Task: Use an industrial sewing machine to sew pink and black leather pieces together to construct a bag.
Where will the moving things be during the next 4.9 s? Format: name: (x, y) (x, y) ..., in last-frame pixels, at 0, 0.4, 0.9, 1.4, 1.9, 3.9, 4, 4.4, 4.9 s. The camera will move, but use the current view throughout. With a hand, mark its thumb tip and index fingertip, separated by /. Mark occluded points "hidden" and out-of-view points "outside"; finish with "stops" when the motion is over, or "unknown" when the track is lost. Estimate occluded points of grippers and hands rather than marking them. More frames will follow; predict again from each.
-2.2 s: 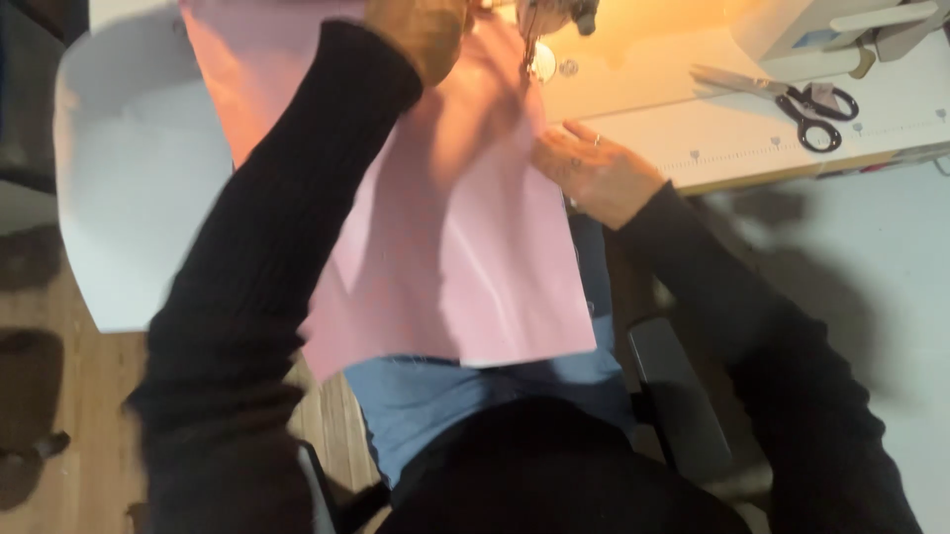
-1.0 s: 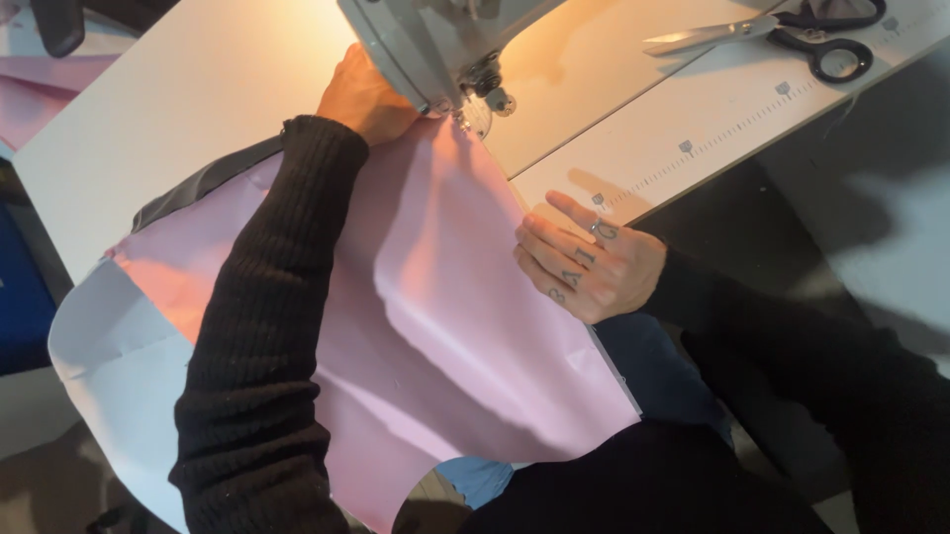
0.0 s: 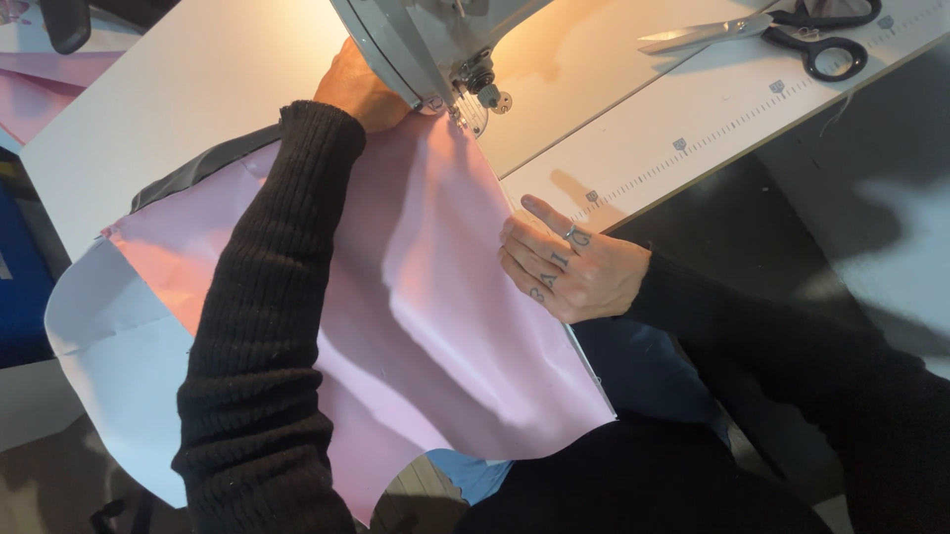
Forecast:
pink and black leather bag piece: (371, 289) (365, 286) (359, 287) (359, 278) (355, 272) (302, 233) (255, 221) (265, 250) (266, 272)
left hand: (421, 83)/(426, 61) (428, 86)/(425, 66) (426, 86)/(420, 70) (403, 56)/(386, 46) (424, 64)/(403, 74) unknown
right hand: (537, 279)/(509, 248) (532, 277)/(504, 249) (531, 273)/(505, 242) (527, 261)/(504, 236) (525, 256)/(503, 229) (487, 204)/(450, 171) (490, 242)/(464, 212) (495, 288)/(477, 269) (511, 301)/(495, 281)

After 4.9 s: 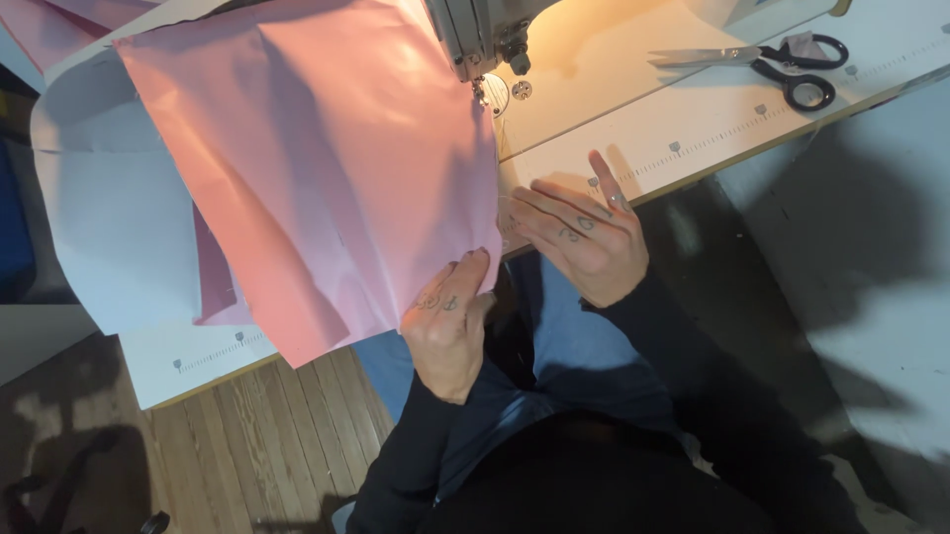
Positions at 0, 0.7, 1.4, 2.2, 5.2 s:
pink and black leather bag piece: (319, 163) (318, 159) (368, 163) (363, 175) (362, 102)
left hand: (479, 282)/(478, 252) (450, 253)/(433, 274) (545, 291)/(539, 265) (454, 62)/(471, 50) unknown
right hand: (526, 233)/(517, 209) (499, 207)/(487, 206) (567, 276)/(545, 249) (557, 268)/(542, 249) (532, 209)/(509, 179)

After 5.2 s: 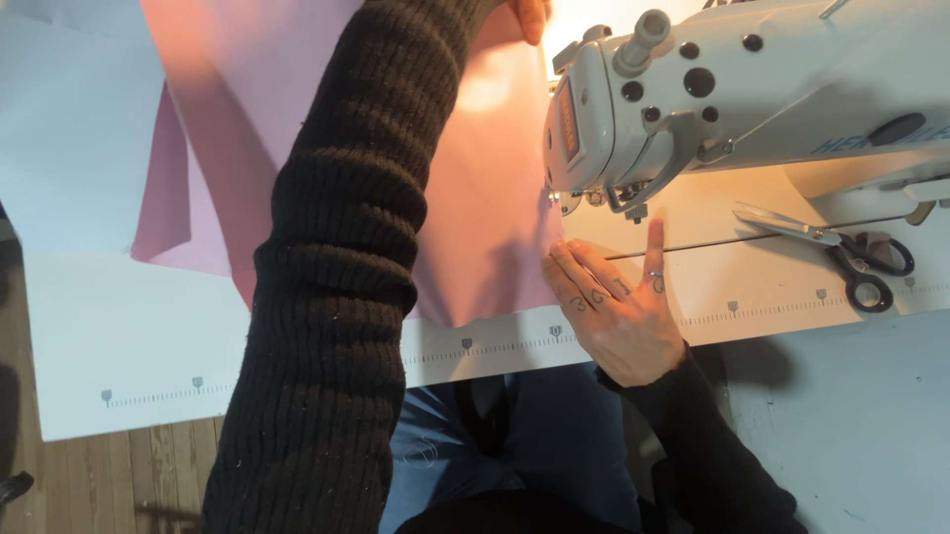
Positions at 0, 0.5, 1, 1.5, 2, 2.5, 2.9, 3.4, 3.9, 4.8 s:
pink and black leather bag piece: (401, 133) (388, 98) (355, 113) (313, 154) (316, 166) (313, 139) (318, 126) (342, 145) (335, 127) (316, 123)
right hand: (571, 296)/(554, 259) (568, 281)/(552, 242) (566, 281)/(555, 241) (563, 284)/(553, 247) (583, 274)/(579, 257) (561, 287)/(550, 260) (563, 268)/(553, 252) (570, 277)/(552, 256) (587, 291)/(570, 272) (867, 249)/(856, 238)

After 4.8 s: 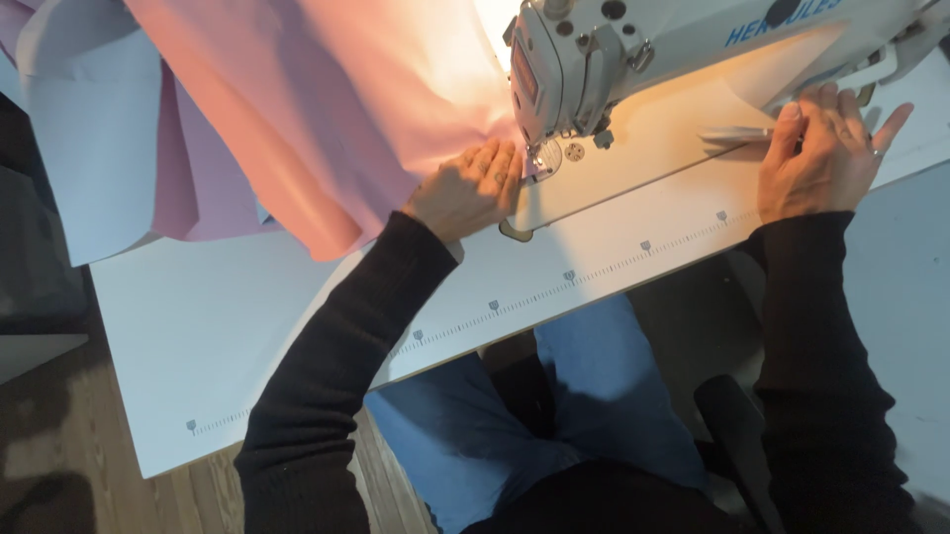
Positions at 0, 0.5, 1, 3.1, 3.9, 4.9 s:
pink and black leather bag piece: (319, 89) (322, 79) (321, 54) (347, 110) (75, 292) (43, 282)
left hand: (499, 174)/(507, 147) (503, 182)/(510, 151) (513, 167)/(514, 141) (511, 232)/(508, 196) (290, 383)/(305, 351) (254, 346)/(258, 301)
right hand: (804, 132)/(796, 128) (797, 110)/(798, 91) (755, 112)/(811, 55) unknown

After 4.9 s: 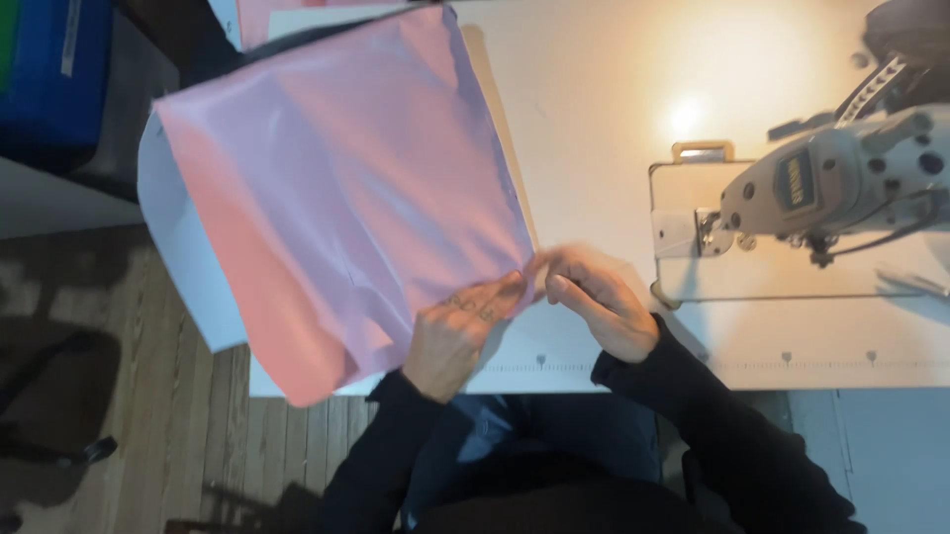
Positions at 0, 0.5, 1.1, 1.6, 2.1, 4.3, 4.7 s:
pink and black leather bag piece: (341, 200) (365, 176) (290, 252) (365, 282) (438, 284) outside outside
left hand: (493, 313)/(518, 275) (494, 310)/(514, 292) (457, 322)/(471, 310) (448, 401)/(466, 403) (343, 387)/(357, 385) (237, 527)/(265, 532) outside
right hand: (557, 280)/(553, 300) (562, 271)/(558, 257) (508, 311)/(498, 298) (621, 251)/(627, 215) (629, 280)/(618, 266) unknown

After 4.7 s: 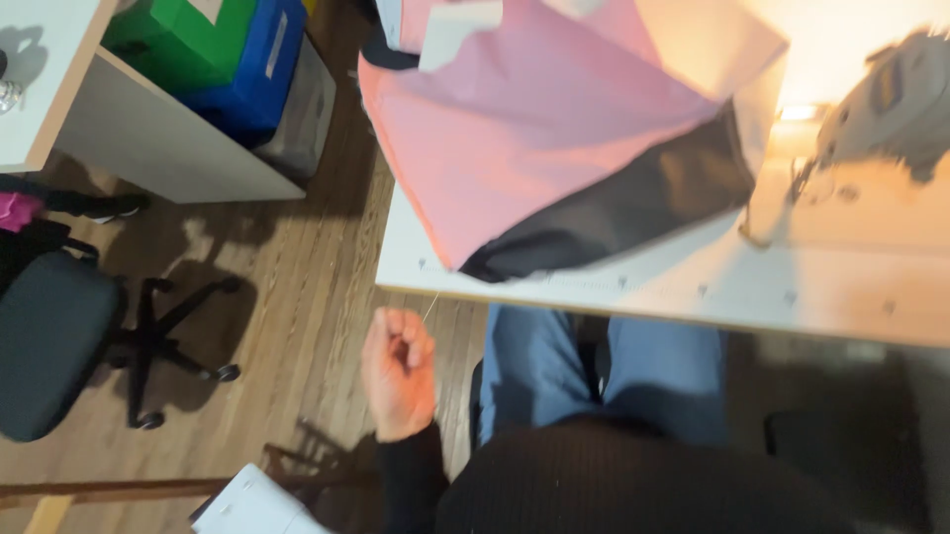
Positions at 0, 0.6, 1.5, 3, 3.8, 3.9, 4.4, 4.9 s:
pink and black leather bag piece: (557, 126) (557, 126) (557, 126) (701, 48) (665, 88) (659, 91) (641, 106) (643, 107)
black-handled scissors: hidden (535, 319) (611, 333) (674, 245) (635, 240) (629, 246) (634, 227) (664, 308)
left hand: (375, 310)/(395, 328) (390, 291)/(422, 307) (299, 94)/(275, 72) (566, 229)/(558, 236) (563, 243)/(561, 262) (562, 245)/(559, 264) (555, 249)/(554, 267) (349, 241)/(348, 268)

